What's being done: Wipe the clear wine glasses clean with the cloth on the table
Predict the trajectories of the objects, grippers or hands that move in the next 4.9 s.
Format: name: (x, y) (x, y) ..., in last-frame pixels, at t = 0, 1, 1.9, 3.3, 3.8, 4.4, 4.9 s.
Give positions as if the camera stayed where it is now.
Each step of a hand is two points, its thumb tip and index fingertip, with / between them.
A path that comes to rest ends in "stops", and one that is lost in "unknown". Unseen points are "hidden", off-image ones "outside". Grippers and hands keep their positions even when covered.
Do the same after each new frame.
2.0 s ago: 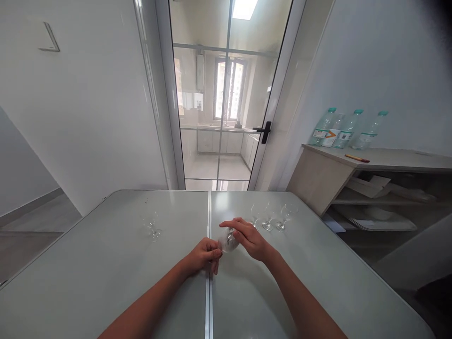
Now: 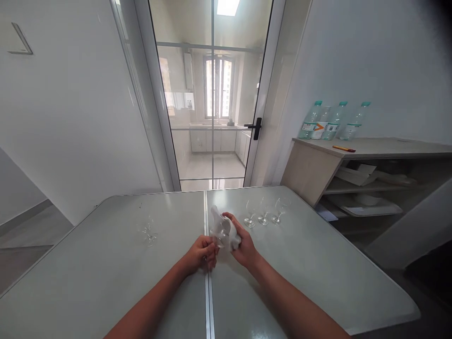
white cloth: (225, 229) (219, 251) (225, 234) (216, 252) (212, 252) (227, 232) (224, 240)
clear wine glass: (222, 236) (221, 249) (219, 240) (206, 233) (206, 232) (204, 228) (210, 237)
left hand: (214, 244)/(212, 255) (217, 251)/(215, 253) (223, 247)/(217, 257) (203, 233)/(214, 224) (199, 230)/(211, 224) (204, 233)/(205, 219) (216, 245)/(212, 224)
right hand: (233, 219)/(222, 219) (228, 224)/(220, 235) (229, 218)/(228, 227) (214, 243)/(214, 245) (212, 243)/(211, 245) (231, 225)/(228, 226) (222, 232)/(223, 233)

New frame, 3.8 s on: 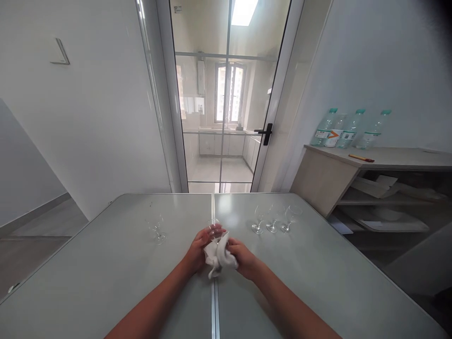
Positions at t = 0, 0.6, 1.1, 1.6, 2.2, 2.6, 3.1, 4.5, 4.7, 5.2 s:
white cloth: (220, 255) (235, 236) (231, 244) (235, 240) (232, 246) (266, 250) (274, 252) (207, 233) (237, 245) (230, 245)
clear wine glass: (215, 234) (214, 230) (219, 239) (217, 236) (219, 237) (262, 231) (271, 228) stops
clear wine glass: (157, 228) (157, 228) (157, 228) (157, 228) (157, 228) (157, 228) (157, 228) (183, 227) (209, 239) (216, 232)
left hand: (208, 232)/(219, 226) (213, 235)/(213, 222) (224, 248)/(220, 227) (222, 245)/(218, 225) (222, 247)/(218, 226) (224, 242)/(225, 236) (224, 242)/(227, 247) (197, 221)/(208, 228) (201, 225)/(216, 232) (223, 240)/(219, 234)
right hand: (220, 246)/(218, 248) (239, 229)/(236, 230) (230, 236)/(231, 237) (235, 236)/(233, 231) (227, 245)/(225, 241) (257, 233)/(256, 236) (268, 234)/(268, 236) (187, 216)/(192, 217) (216, 221)/(219, 223) (236, 237)/(236, 225)

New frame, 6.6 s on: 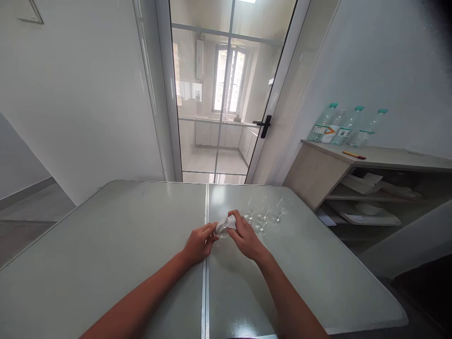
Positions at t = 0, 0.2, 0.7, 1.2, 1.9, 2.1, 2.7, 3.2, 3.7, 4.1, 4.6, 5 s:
white cloth: (226, 226) (226, 225) (230, 231) (229, 231) (229, 227) (233, 230) (225, 215) (216, 215) (225, 228) (220, 220) (219, 230) (218, 241)
clear wine glass: (222, 230) (223, 229) (227, 233) (225, 233) (225, 231) (227, 235) (220, 222) (214, 223) (222, 235) (215, 220) (210, 220) (211, 225)
left hand: (215, 235)/(222, 225) (215, 236)/(222, 224) (220, 239)/(219, 244) (220, 238)/(222, 236) (220, 238)/(222, 230) (220, 239)/(219, 247) (215, 227)/(216, 234) (212, 222)/(212, 230) (218, 243)/(221, 249) (216, 226)/(214, 229) (217, 230)/(207, 227) (208, 227)/(214, 217)
right hand: (231, 227)/(228, 220) (233, 222)/(227, 212) (234, 225)/(224, 215) (234, 218)/(226, 213) (235, 217)/(233, 216) (233, 226)/(229, 223) (241, 211)/(231, 208) (215, 232)/(209, 216) (226, 229)/(227, 237) (225, 220)/(219, 221) (219, 225)/(214, 228) (217, 235)/(213, 236)

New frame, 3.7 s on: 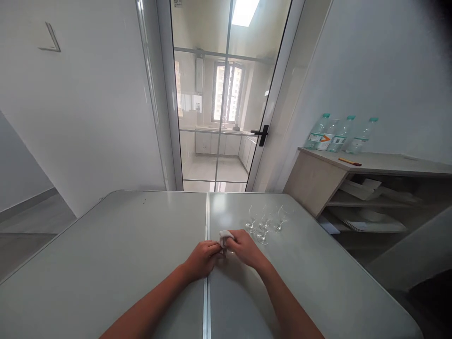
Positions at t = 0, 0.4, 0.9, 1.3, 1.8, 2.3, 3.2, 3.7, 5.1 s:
white cloth: (226, 237) (221, 229) (220, 239) (219, 251) (217, 251) (226, 236) (241, 231) (219, 246) (274, 258)
clear wine glass: (223, 245) (215, 229) (211, 229) (212, 234) (210, 232) (208, 232) (212, 233) (214, 239) (279, 232)
left hand: (219, 253)/(222, 259) (217, 235)/(215, 238) (218, 239)/(208, 236) (209, 236)/(214, 226) (205, 232)/(214, 226) (210, 241)/(208, 221) (214, 241)/(210, 222) (215, 252)/(215, 224) (225, 249)/(224, 253)
right hand: (227, 238)/(228, 246) (226, 229)/(220, 230) (220, 234)/(215, 237) (217, 244)/(214, 246) (215, 241)/(213, 246) (228, 227)/(223, 229) (235, 231)/(237, 233) (218, 249)/(216, 251) (272, 239)/(268, 246)

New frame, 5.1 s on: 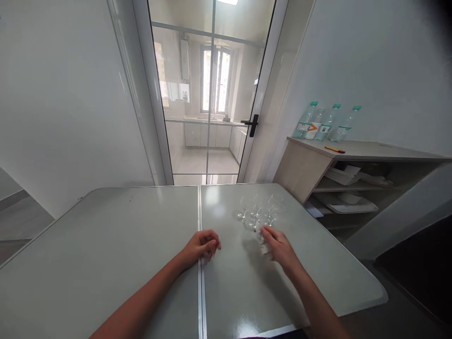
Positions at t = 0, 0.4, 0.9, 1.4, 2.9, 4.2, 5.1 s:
white cloth: (265, 247) (206, 284) (217, 240) (212, 236) (221, 244) (223, 247) (251, 260)
clear wine glass: (255, 219) (255, 219) (255, 219) (255, 219) (255, 219) (207, 210) (174, 217)
left hand: (216, 243)/(216, 246) (216, 242)/(215, 242) (207, 234)/(215, 228) (195, 219)/(201, 220) (208, 229)/(208, 233) (218, 273)/(205, 271) (215, 270)/(201, 264)
right hand: (263, 229)/(258, 236) (215, 237)/(215, 238) (225, 224)/(229, 229) (224, 229)/(220, 232) (237, 232)/(234, 226) (204, 219)/(203, 220) (242, 230)/(245, 233)

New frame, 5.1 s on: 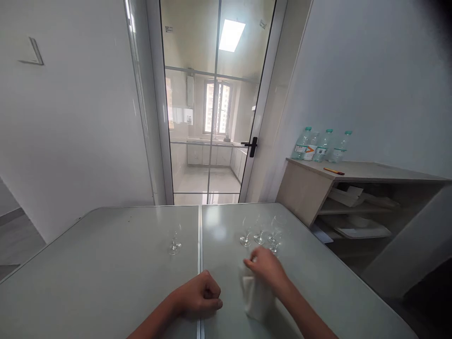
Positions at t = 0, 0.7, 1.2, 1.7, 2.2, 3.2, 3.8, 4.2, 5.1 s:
white cloth: (257, 296) (276, 288) (180, 302) (156, 295) (235, 296) (167, 313) (137, 324) (269, 250) (197, 314)
clear wine glass: (275, 241) (274, 240) (144, 257) (138, 254) stops
clear wine glass: (246, 234) (246, 234) (246, 234) (246, 234) (243, 232) (123, 272) (98, 300) (94, 298) (94, 298)
clear wine glass: (260, 233) (260, 233) (260, 233) (260, 233) (260, 233) (260, 233) (260, 233) (260, 230) (176, 262)
left hand: (217, 309)/(201, 301) (219, 316)/(205, 310) unknown
right hand: (246, 257)/(249, 261) (269, 245)/(267, 252) (153, 271)/(152, 272) (136, 273)/(139, 264) (236, 247)/(235, 245) (116, 301)/(125, 294) (113, 311)/(119, 292) (259, 222)/(261, 213) (179, 258)/(178, 268)

